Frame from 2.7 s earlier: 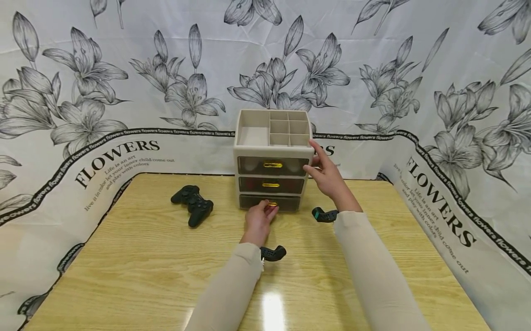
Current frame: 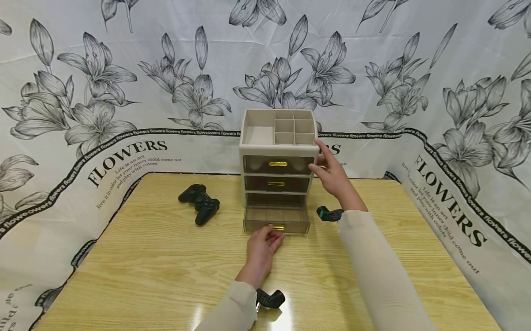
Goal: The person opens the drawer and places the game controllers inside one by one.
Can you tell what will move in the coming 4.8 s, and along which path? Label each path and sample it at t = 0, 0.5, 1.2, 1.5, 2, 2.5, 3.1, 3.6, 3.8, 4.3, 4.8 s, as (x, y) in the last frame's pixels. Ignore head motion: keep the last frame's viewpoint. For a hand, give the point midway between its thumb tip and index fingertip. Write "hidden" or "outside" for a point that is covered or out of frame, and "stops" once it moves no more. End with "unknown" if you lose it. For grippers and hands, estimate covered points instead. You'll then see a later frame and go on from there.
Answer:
left hand: (279, 226) (268, 230) (253, 227) (248, 227) (228, 215) (213, 208) (207, 202) (209, 201) (212, 200) stops

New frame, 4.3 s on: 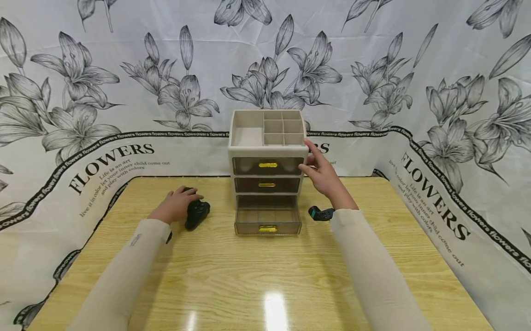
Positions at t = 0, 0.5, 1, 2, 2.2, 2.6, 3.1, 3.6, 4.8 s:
black game controller: (192, 205) (192, 206) (194, 204) (202, 199) (206, 198) (214, 197) (224, 198) (235, 197) (264, 198)
left hand: (204, 203) (203, 206) (207, 207) (218, 200) (223, 199) (232, 197) (242, 198) (251, 198) (278, 198)

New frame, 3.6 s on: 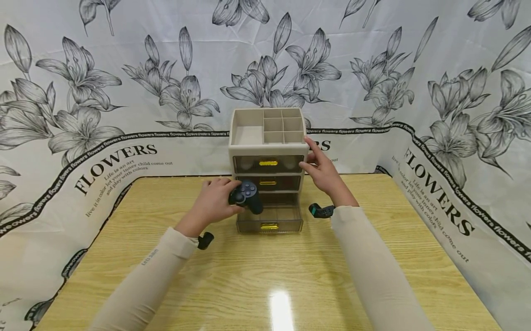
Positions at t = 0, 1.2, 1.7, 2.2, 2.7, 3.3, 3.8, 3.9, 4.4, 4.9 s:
black game controller: (236, 196) (264, 196) (269, 197) (272, 199) (272, 202) (269, 206) (270, 208) stops
left hand: (252, 196) (279, 196) (283, 196) (285, 199) (285, 202) (283, 205) (284, 207) (284, 208) stops

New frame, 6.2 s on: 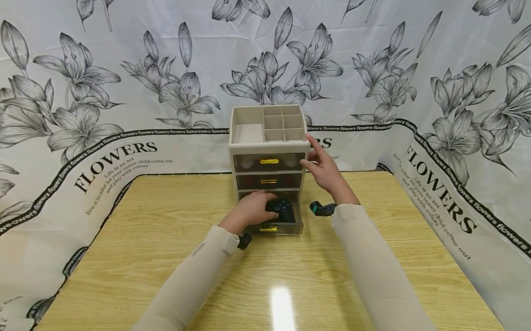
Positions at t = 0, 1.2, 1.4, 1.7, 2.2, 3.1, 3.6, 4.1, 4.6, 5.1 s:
translucent drawer with gold handle: (270, 221) (270, 221) (270, 221) (270, 221) (269, 220) (269, 212) (269, 208) (267, 203) (267, 200) (267, 198)
left hand: (286, 206) (285, 224) (286, 227) (286, 227) (286, 223) (284, 214) (284, 209) (281, 203) (279, 198) (277, 198)

